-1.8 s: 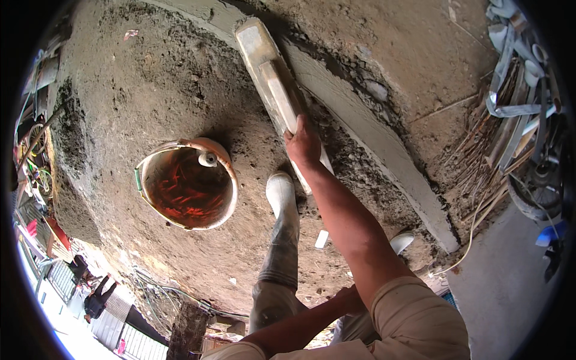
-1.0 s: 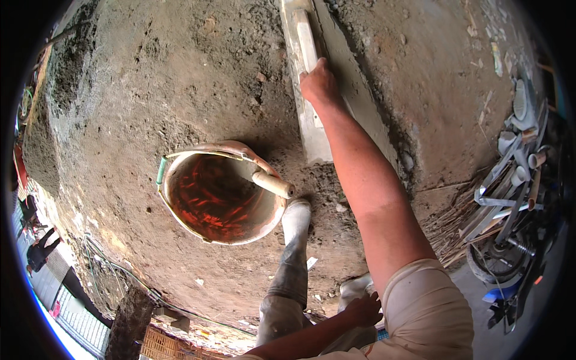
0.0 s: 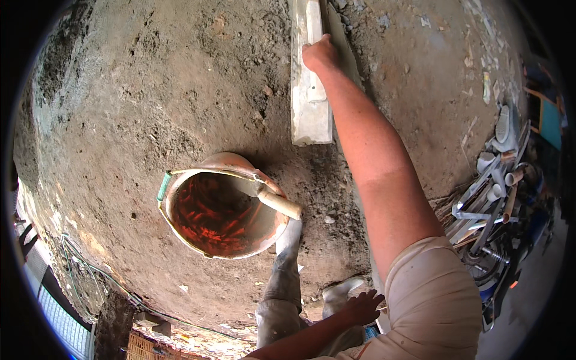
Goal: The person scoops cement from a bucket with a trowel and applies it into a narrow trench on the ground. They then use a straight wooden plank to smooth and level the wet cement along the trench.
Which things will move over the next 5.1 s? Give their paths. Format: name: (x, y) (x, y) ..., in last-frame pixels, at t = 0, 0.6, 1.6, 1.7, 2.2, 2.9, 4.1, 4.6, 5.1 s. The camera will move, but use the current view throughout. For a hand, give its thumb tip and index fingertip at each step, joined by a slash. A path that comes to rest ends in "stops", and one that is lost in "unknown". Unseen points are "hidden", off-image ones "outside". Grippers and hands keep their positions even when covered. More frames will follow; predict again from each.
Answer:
long wooden float with handle: (312, 43) (379, 176) (387, 188) (371, 165) (337, 103) outside outside (344, 94) (323, 89)
orange bucket with green handle grip: (225, 207) (225, 207) (135, 159) (120, 107) (133, 29) stops
left hand: (375, 315)/(380, 300) (360, 290)/(363, 274) (57, 151)/(53, 165) (47, 86)/(40, 105) (112, 40)/(96, 28) (303, 228)/(298, 195) (324, 242)/(318, 208) (305, 263)/(304, 233) (270, 289)/(269, 276)
right hand: (309, 53)/(329, 46) (373, 203)/(389, 194) (384, 227)/(397, 214) (369, 203)/(384, 193) (330, 131)/(346, 131) (285, 9)/(301, 7) (271, 0)/outside (318, 116)/(336, 119) (301, 112)/(318, 115)

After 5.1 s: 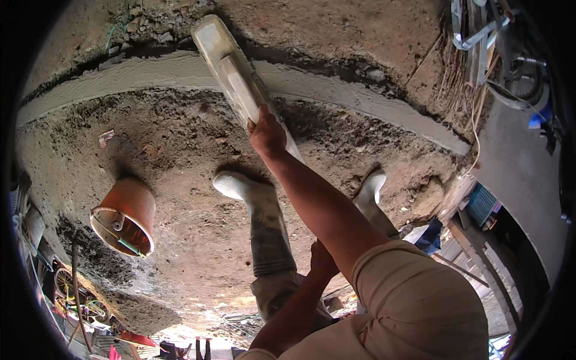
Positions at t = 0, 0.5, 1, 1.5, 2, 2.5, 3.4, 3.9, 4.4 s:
long wooden float with handle: (243, 90) (386, 134) (367, 122) (406, 135) (407, 142) (430, 162) (446, 133) (454, 137) (453, 138)
left hand: (347, 248)/(343, 237) (330, 256)/(324, 241) (330, 250)/(326, 234) (326, 250)/(323, 236) (361, 220)/(368, 205) (414, 181)/(418, 164) (441, 135)/(442, 125) (450, 139)/(452, 130) (451, 139)/(453, 129)
right hand: (251, 123)/(264, 108) (378, 148)/(384, 152) (359, 145)/(362, 146) (397, 148)/(399, 150) (403, 157)/(402, 159) (427, 175)/(417, 177) (437, 196)/(429, 192) (443, 193)/(434, 188) (446, 190)/(437, 185)

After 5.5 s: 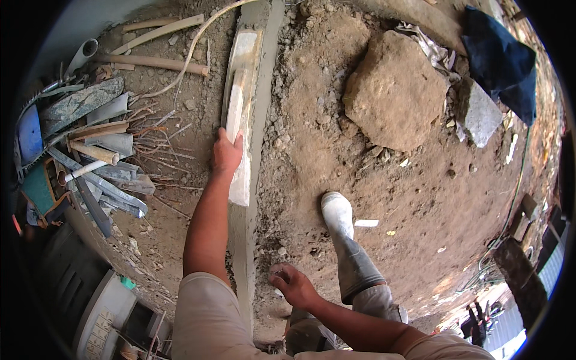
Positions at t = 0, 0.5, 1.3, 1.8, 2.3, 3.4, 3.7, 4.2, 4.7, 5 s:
long wooden float with handle: (239, 110) (242, 98) (237, 74) (239, 94) (242, 90) (235, 120) (244, 139) (238, 93) (241, 89) (242, 99)
left hand: (241, 133)/(225, 130) (241, 117)/(226, 116) (236, 84)/(220, 85) (240, 112)/(224, 110) (243, 109)/(227, 107) (239, 141)/(225, 141) (244, 166)/(230, 163) (238, 108)/(223, 108) (240, 98)/(224, 98) (243, 114)/(226, 111)

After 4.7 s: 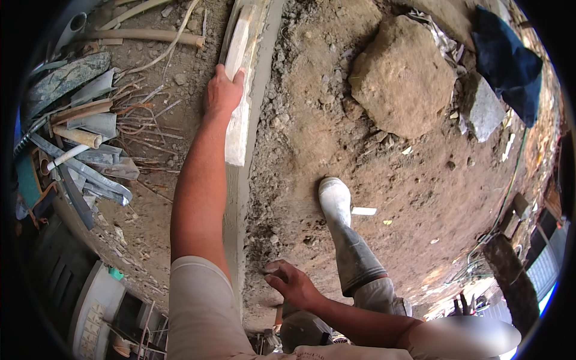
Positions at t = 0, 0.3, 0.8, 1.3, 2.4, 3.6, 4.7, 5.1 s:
long wooden float with handle: (240, 61) (241, 73) (232, 188) (308, 199) (316, 218) (318, 211) (306, 217) (286, 233)
left hand: (239, 71)/(221, 71) (240, 88)/(222, 85) (237, 217)/(223, 215) (312, 241)/(301, 237) (243, 210)/(240, 211) (244, 211)/(240, 210) (311, 268)/(291, 254) (296, 274)/(281, 264)
right hand: (267, 279)/(269, 270) (269, 276)/(272, 267) (273, 269)/(275, 259) (301, 238)/(314, 234) (307, 250)/(316, 242) (306, 251)/(315, 243) (297, 256)/(308, 249) (283, 274)/(295, 267)

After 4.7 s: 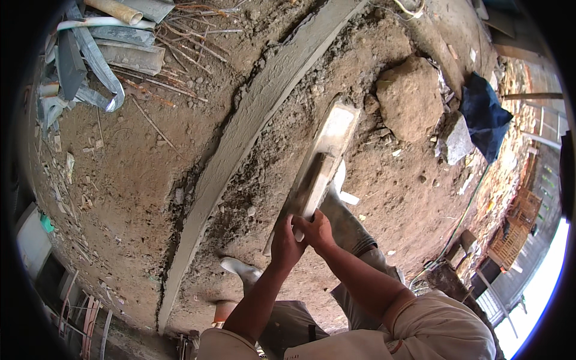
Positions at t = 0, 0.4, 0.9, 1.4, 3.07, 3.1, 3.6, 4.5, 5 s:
long wooden float with handle: (314, 178) (294, 188) (300, 153) (269, 138) (254, 207) (257, 201) (307, 118) (197, 260) (193, 247)
left hand: (306, 235)/(291, 214) (288, 241)/(275, 226) (283, 194)/(276, 189) (266, 158)/(251, 155) (256, 249)/(240, 239) (264, 242)/(247, 232) (310, 266)/(296, 252) (299, 302)/(293, 282) (277, 304)/(270, 283)
right hand: (296, 218)/(304, 216) (284, 232)/(296, 227) (323, 233)/(329, 232) (310, 246)/(315, 244) (281, 251)/(289, 238) (279, 245)/(289, 231) (303, 120)/(312, 117) (211, 265)/(205, 257) (200, 254)/(193, 241)

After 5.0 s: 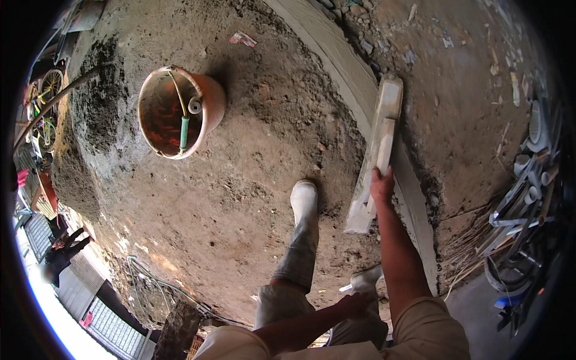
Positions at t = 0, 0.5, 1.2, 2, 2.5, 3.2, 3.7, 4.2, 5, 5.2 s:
long wooden float with handle: (378, 153) (307, 59) (374, 164) (304, 72) (379, 158) (295, 32) (263, 19) (303, 65) outside outside
left hand: (367, 316)/(373, 298) (381, 304)/(385, 286) (383, 310)/(387, 297) (374, 282)/(377, 269) (344, 275)/(346, 257) (304, 264)/(310, 253) (309, 263)/(318, 251) (325, 279)/(337, 262) (312, 207)/(321, 185) (239, 170)/(244, 143)
right hand: (371, 165)/(385, 161) (304, 68)/(321, 61) (366, 180)/(380, 177) (310, 105)/(330, 90) (372, 173)/(388, 170) (277, 45)/(297, 43) (261, 28)/(279, 21) (294, 75)/(314, 73) outside outside

